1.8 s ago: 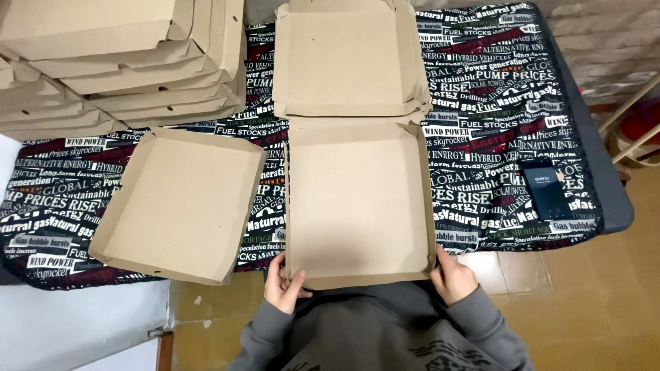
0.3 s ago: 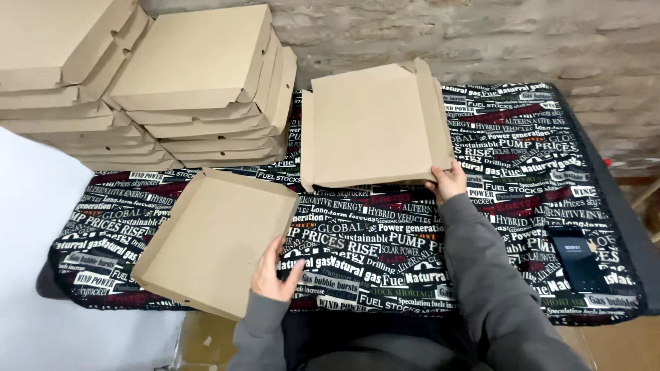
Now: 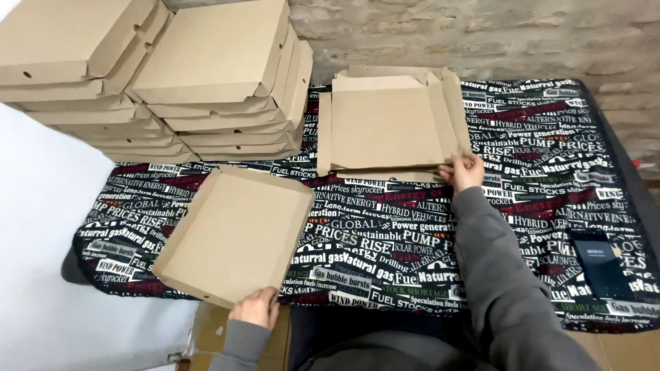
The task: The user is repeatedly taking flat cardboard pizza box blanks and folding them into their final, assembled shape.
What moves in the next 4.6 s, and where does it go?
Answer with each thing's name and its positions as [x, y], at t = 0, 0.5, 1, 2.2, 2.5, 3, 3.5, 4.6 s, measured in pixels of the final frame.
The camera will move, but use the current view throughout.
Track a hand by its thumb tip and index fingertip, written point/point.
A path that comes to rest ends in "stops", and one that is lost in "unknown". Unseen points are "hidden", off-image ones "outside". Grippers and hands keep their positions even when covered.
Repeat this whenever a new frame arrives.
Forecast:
brown cardboard pizza box lid: [235, 235] [333, 269] [395, 273] [392, 275] [388, 274] [386, 274] [389, 269] [407, 173]
left hand: [275, 304]/[275, 296] [413, 362]/[420, 324] [317, 318]/[312, 300] [319, 349]/[309, 306] [313, 346]/[306, 305] [306, 321]/[306, 305] [307, 316]/[306, 300] [322, 219]/[315, 203]
right hand: [455, 154]/[464, 153] [394, 244]/[396, 218] [469, 214]/[463, 200] [440, 202]/[440, 206] [436, 202]/[436, 201] [453, 208]/[460, 189] [485, 323]/[476, 312] [484, 239]/[491, 224]

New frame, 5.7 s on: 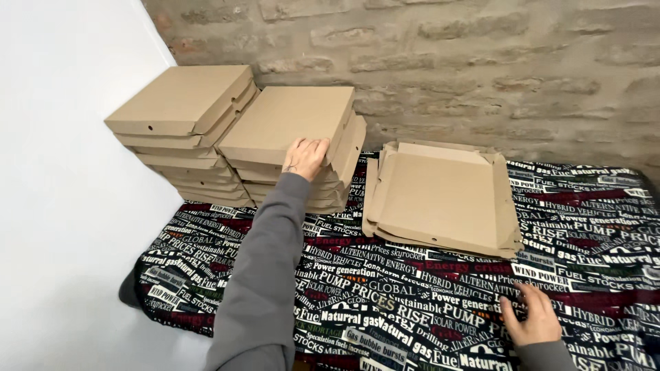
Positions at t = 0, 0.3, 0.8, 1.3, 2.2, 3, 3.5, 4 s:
brown cardboard pizza box lid: [291, 122] [310, 136] [481, 299] [461, 333] [287, 282] stops
brown cardboard pizza box base: hidden hidden hidden hidden [438, 350] [438, 348] [436, 329] [443, 224]
left hand: [315, 152]/[324, 145] [338, 170]/[351, 161] outside outside/[385, 352] [279, 366]/[286, 360] outside/[352, 365] outside/[351, 357] [376, 253]/[376, 263]
right hand: [504, 301]/[516, 284] [509, 317]/[519, 300] [558, 350]/[550, 323] outside/[551, 342] [527, 314]/[524, 303] [511, 279]/[502, 267] outside [539, 357]/[537, 355]

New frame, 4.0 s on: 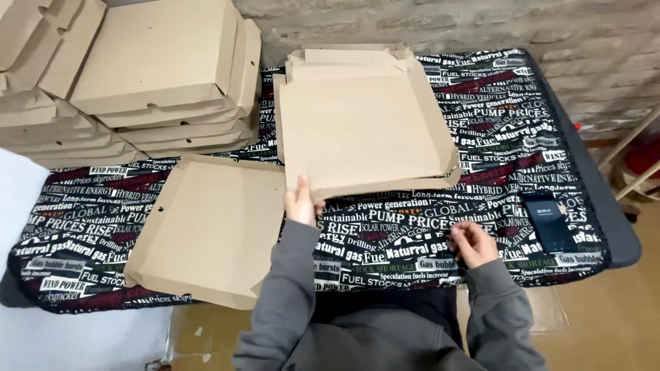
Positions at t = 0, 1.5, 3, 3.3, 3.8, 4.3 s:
brown cardboard pizza box lid: [208, 229] [219, 234] [333, 257] [352, 259] [360, 263] [361, 265]
brown cardboard pizza box base: [365, 132] [352, 112] [355, 103] stops
left hand: [302, 177]/[305, 187] [154, 239]/[127, 237] [256, 290]/[252, 271] [273, 284]/[267, 267] [269, 205]/[269, 193] [285, 203]/[290, 190]
right hand: [455, 232]/[454, 230] [378, 159]/[373, 152] [389, 169]/[384, 172] [398, 183]/[397, 181] [402, 181]/[397, 174] [404, 184]/[397, 177]

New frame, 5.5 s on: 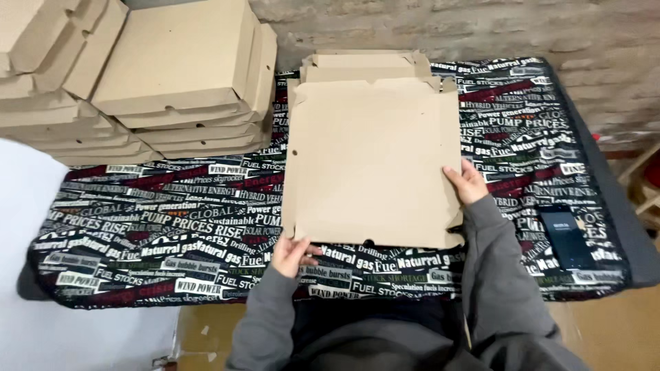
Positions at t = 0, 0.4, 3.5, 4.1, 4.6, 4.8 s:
brown cardboard pizza box lid: [373, 163] [376, 127] [383, 106] stops
brown cardboard pizza box lid: [26, 26] [26, 26] [386, 220] [384, 214] [205, 193] [216, 229]
left hand: [309, 240]/[295, 218] [316, 168]/[306, 160] [338, 287]/[332, 272] [336, 291]/[323, 261] [267, 283]/[254, 275] [258, 290]/[261, 307]
right hand: [447, 167]/[446, 154] [436, 119]/[445, 118] unknown

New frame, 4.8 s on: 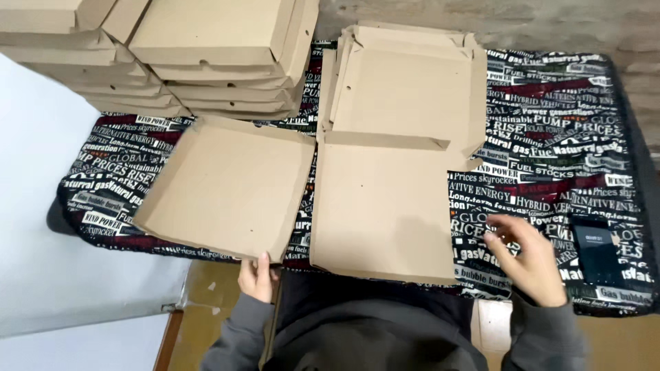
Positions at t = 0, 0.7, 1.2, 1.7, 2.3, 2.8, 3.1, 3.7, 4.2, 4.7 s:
brown cardboard pizza box lid: [229, 190] [238, 191] [238, 191] [238, 187] [289, 227] [370, 249] [377, 246] [373, 255] stops
brown cardboard pizza box base: [384, 208] [382, 203] [391, 200] [409, 124] [427, 86] stops
left hand: [263, 254]/[264, 270] [315, 266]/[312, 252] [295, 251]/[300, 232] [311, 247]/[293, 215] [360, 293]/[357, 297] [299, 246]/[300, 232] [311, 175]/[314, 166] [322, 179]/[326, 173] [313, 175]/[317, 172] [314, 170]/[316, 171]
right hand: [487, 238]/[488, 218] [444, 281]/[436, 273] [467, 281]/[460, 271] [459, 190]/[456, 184] [393, 195]/[392, 184] [438, 243]/[436, 211] [454, 178]/[451, 174] [439, 192]/[434, 189] [451, 191]/[451, 176] [447, 288]/[459, 296]

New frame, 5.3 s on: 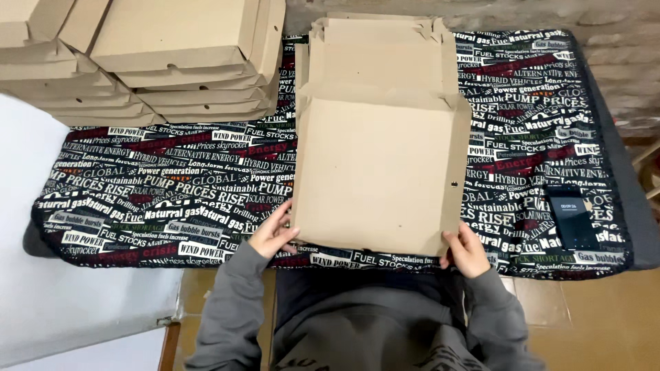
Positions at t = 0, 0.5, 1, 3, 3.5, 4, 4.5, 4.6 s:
brown cardboard pizza box lid: [378, 171] [365, 160] [364, 155] [360, 53] stops
closed brown cardboard pizza box: [26, 16] [26, 16] [26, 16] outside outside [358, 160] [364, 208] [360, 208]
left hand: [296, 231]/[292, 199] [304, 223]/[294, 194] [300, 223]/[291, 198] [61, 49]/[30, 5] [65, 49]/outside [271, 225]/[280, 210] [308, 276]/[301, 240] [303, 273]/[295, 237]
right hand: [447, 233]/[442, 226] [443, 212]/[438, 202] [435, 220]/[441, 201] unknown

